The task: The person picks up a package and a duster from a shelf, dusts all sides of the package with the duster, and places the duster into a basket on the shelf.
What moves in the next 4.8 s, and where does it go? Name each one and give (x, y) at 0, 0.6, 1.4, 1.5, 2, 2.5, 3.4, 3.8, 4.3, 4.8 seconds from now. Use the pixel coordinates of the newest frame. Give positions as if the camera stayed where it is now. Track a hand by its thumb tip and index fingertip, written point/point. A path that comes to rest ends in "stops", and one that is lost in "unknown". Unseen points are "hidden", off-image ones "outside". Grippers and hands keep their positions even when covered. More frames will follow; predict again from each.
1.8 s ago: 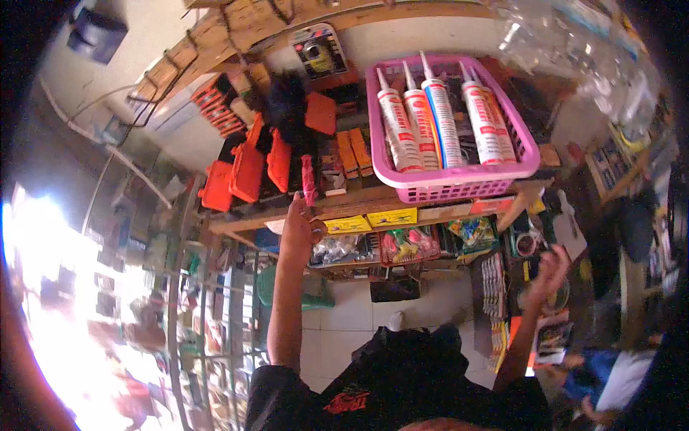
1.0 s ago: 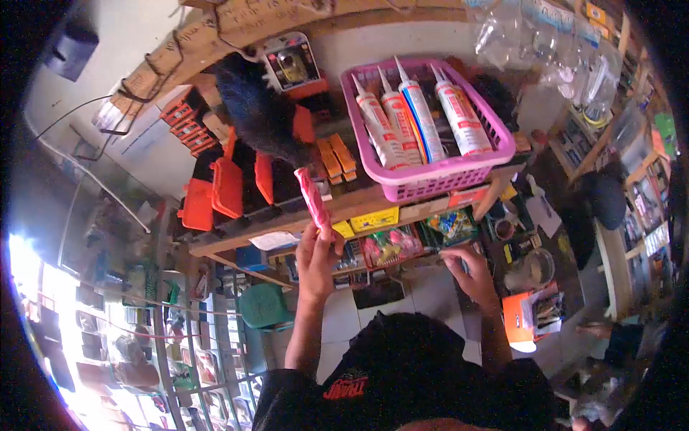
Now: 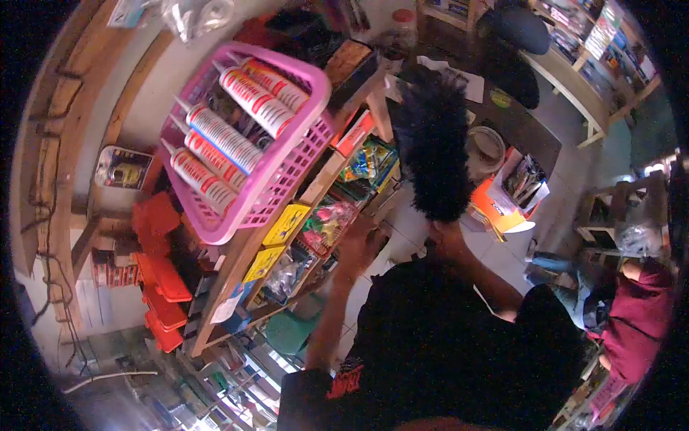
black feather duster with pink handle: (437, 162) (474, 163) (485, 157) (486, 160) (494, 168) (505, 172) (521, 174) (531, 168) (505, 185) (361, 291)
plastic package with green CISAL header: (367, 161) (367, 161) (367, 161) (367, 161) (367, 161) (367, 161) (367, 161) (366, 166) (363, 199) (315, 246)
left hand: (380, 233)/(375, 223) (350, 133)/(347, 121) (384, 148)/(369, 137) (385, 150)/(368, 137) (373, 140)/(344, 126) (343, 149)/(321, 149) (363, 182)/(358, 171) (363, 180)/(359, 172) (378, 221)/(378, 214) (310, 271)/(317, 253)
right hand: (437, 220)/(436, 215) (477, 213)/(473, 218) (480, 202)/(475, 209) (480, 206)/(475, 213) (485, 212)/(480, 218) (492, 214)/(485, 221) (512, 224)/(506, 232) (517, 220)/(513, 224) (503, 238)/(498, 242) (431, 295)/(434, 292)

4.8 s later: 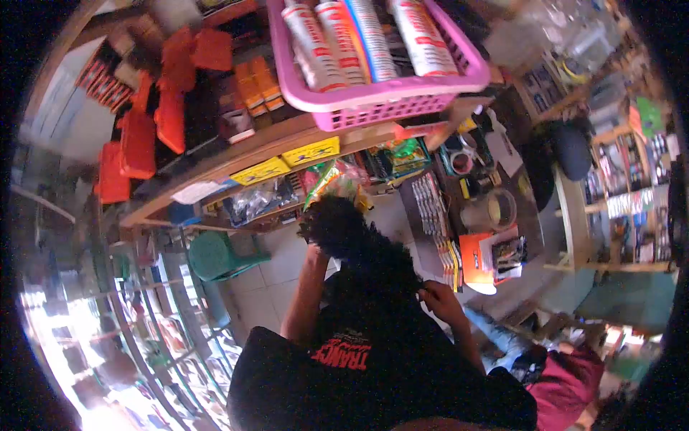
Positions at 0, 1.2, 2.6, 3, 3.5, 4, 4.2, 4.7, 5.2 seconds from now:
black feather duster with pink handle: (371, 253) (312, 268) (278, 260) (276, 244) (284, 237) (282, 240) (283, 245) (283, 251) (284, 251)
plastic package with green CISAL header: (335, 187) (147, 339) (163, 339) (181, 320) (164, 345) (176, 340) (171, 348) (169, 354) (172, 348)
left hand: (316, 207)/(335, 195) (216, 270)/(229, 244) (222, 287)/(229, 263) (234, 272)/(246, 250) (215, 289)/(241, 259) (214, 298)/(246, 262) (214, 299)/(241, 261) (215, 293)/(233, 262) (218, 289)/(234, 256)
right hand: (420, 293)/(421, 292) (378, 282)/(376, 277) (344, 279)/(347, 281) (341, 273)/(347, 277) (351, 258)/(361, 267) (344, 266)/(353, 275) (347, 265)/(357, 274) (349, 272)/(357, 279) (349, 272)/(359, 283)

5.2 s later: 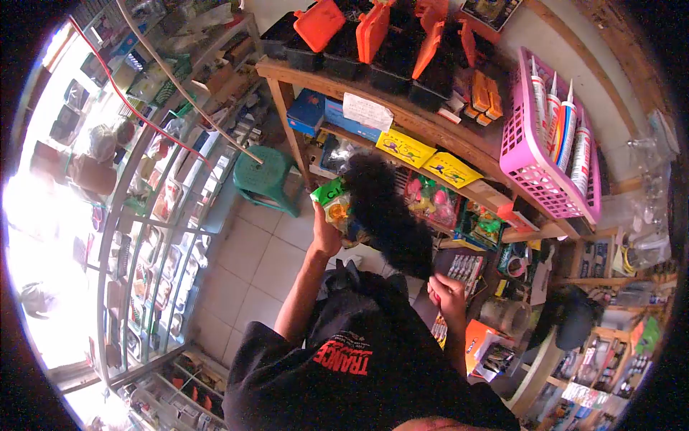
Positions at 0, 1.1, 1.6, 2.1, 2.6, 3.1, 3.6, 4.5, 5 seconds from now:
black feather duster with pink handle: (393, 221) (376, 222) (360, 241) (365, 250) (372, 215) (345, 164) (367, 185) (377, 234) (362, 236)
plastic package with green CISAL header: (338, 209) (330, 203) (337, 181) (345, 181) (310, 203) (319, 236) (322, 215) (304, 192) (301, 188)
left hand: (310, 200)/(345, 188) (315, 194)/(342, 182) (310, 185)/(335, 172) (308, 185)/(340, 177) (311, 198)/(326, 185) (287, 226)/(317, 211) (290, 208)/(312, 197) (270, 196)/(297, 177) (274, 201)/(297, 184)
right hand: (433, 278)/(432, 291) (417, 279)/(419, 289) (411, 284)/(412, 290) (419, 290)/(419, 297) (407, 278)/(410, 270) (372, 239)/(374, 219) (413, 255)/(413, 243) (421, 291)/(418, 289) (415, 281)/(411, 282)

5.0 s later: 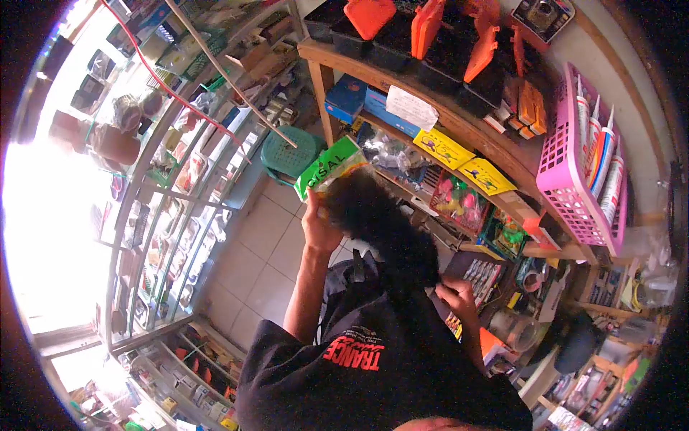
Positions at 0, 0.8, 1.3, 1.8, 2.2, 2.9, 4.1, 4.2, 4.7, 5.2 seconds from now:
black feather duster with pink handle: (392, 234) (392, 218) (382, 217) (366, 234) (378, 220) (380, 247) (395, 227) (382, 253) (394, 245) (402, 230)
plastic package with green CISAL header: (337, 179) (335, 203) (325, 202) (360, 178) (320, 198) (332, 182) (320, 193) (327, 185) (336, 185) (327, 189)
left hand: (308, 190)/(332, 175) (311, 196)/(341, 185) (307, 196)/(337, 179) (307, 211)/(334, 182) (304, 197)/(346, 183) (279, 191)/(313, 171) (276, 192)/(313, 176) (276, 192)/(311, 174) (290, 187)/(327, 175) (283, 189)/(320, 170)
right hand: (439, 286)/(434, 286) (432, 275)/(434, 288) (420, 278)/(422, 286) (418, 280)/(421, 287) (418, 277)/(416, 282) (432, 291)/(430, 284) (438, 284)/(441, 291) (437, 286)/(442, 293) (446, 288)/(450, 297) (446, 286)/(453, 297)

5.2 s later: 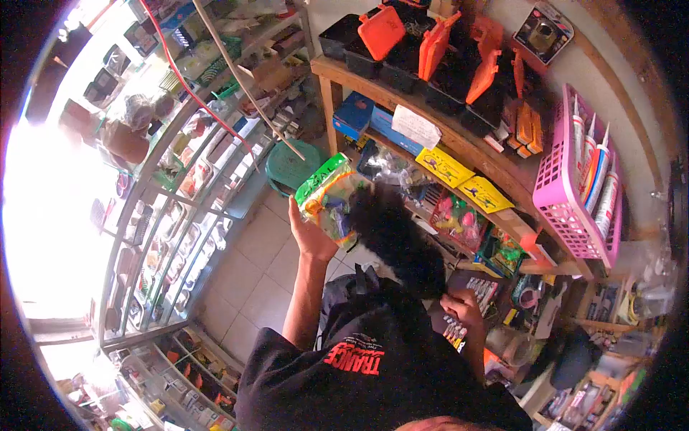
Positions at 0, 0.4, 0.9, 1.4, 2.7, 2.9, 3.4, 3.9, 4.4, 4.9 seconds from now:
black feather duster with pink handle: (403, 244) (391, 231) (370, 223) (352, 224) (330, 242) (332, 231) (324, 213) (312, 231) (301, 245) (309, 248)
plastic package with green CISAL header: (334, 200) (328, 211) (309, 240) (294, 257) (275, 256) (273, 250) (269, 243) (239, 250) (228, 256) (231, 262)
left hand: (292, 198)/(328, 182) (302, 208)/(328, 194) (274, 235)/(309, 216) (256, 260)/(290, 235) (252, 253)/(281, 224) (245, 255)/(276, 225) (227, 254)/(268, 217) (221, 255)/(245, 222) (225, 253)/(239, 230) (226, 256)/(240, 231)
right hand: (444, 298)/(450, 308) (436, 287)/(441, 298) (420, 274)/(426, 282) (411, 271)/(415, 276) (395, 275)/(402, 280) (394, 267)/(396, 269) (387, 256)/(389, 261) (377, 267)/(377, 267) (368, 272)/(368, 275) (374, 281)/(372, 278)

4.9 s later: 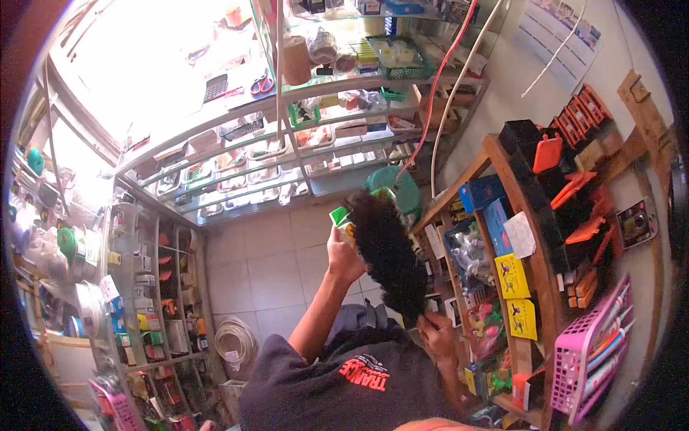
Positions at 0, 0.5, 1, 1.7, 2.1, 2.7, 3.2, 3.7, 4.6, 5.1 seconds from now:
black feather duster with pink handle: (392, 262) (414, 274) (452, 293) (459, 340) (469, 334) (484, 317) (509, 275) (478, 251) (457, 310) (438, 317)
plastic package with green CISAL header: (346, 224) (371, 226) (422, 232) (477, 274) (462, 298) (459, 305) (465, 288) (459, 273) (447, 246) (451, 246)
left hand: (345, 217)/(374, 209) (362, 221)/(374, 209) (401, 220)/(423, 216) (475, 246)/(494, 261) (476, 261)/(487, 281) (468, 269)/(478, 292) (453, 262)/(474, 272) (450, 301)/(457, 296) (427, 231)/(454, 238) (429, 233)/(461, 240)
right hand: (419, 321)/(417, 319) (439, 333)/(438, 342) (451, 354)/(449, 358) (472, 394)/(470, 401) (480, 388)/(476, 392) (491, 371)/(487, 379) (466, 323)/(484, 315) (459, 310)/(476, 302) (440, 366)/(436, 367) (432, 371)/(431, 371)

